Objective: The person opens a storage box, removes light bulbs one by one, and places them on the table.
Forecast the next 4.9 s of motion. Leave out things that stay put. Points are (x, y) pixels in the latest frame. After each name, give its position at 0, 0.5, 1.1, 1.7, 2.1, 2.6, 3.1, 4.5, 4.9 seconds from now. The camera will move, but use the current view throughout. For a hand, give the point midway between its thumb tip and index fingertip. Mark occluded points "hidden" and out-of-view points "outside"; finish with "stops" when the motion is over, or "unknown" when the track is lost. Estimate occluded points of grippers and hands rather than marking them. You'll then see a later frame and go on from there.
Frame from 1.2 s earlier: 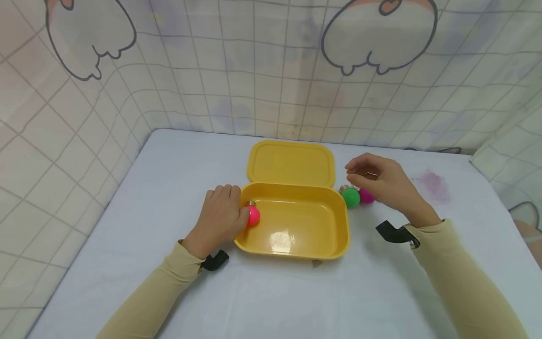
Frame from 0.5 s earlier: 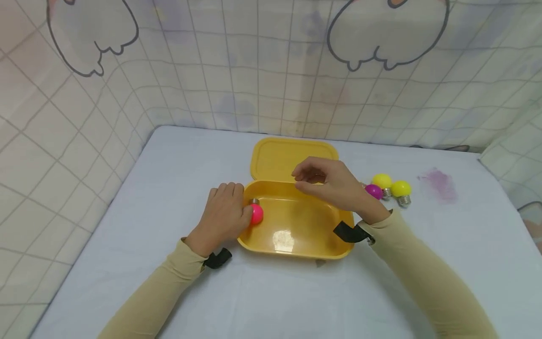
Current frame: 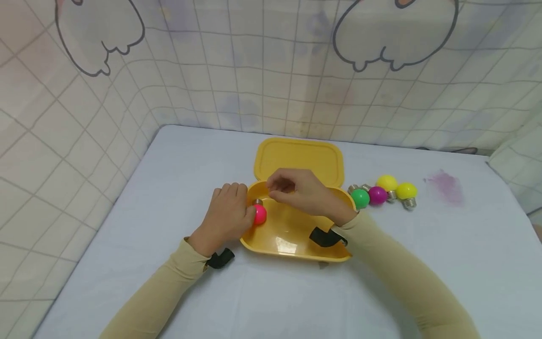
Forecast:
pink light bulb: (259, 213) (259, 213) (259, 213) (259, 214) (260, 216) (261, 218) (263, 218) (297, 197) (314, 190)
right hand: (269, 192) (265, 197) (259, 204) (258, 208) (257, 206) (257, 210) (258, 211) (292, 192) (310, 185)

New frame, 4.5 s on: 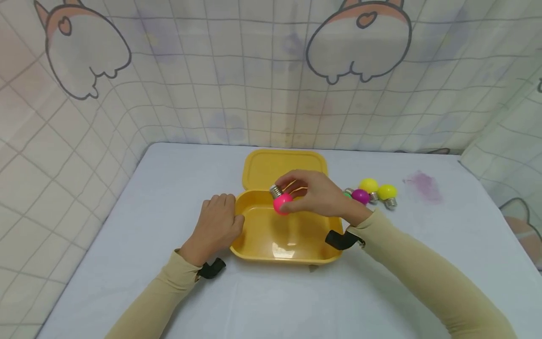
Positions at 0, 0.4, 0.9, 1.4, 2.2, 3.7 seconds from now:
pink light bulb: (282, 202) (297, 194) (327, 183) (359, 176) (389, 183) hidden
right hand: (277, 197) (293, 190) (323, 178) (356, 169) (387, 177) unknown

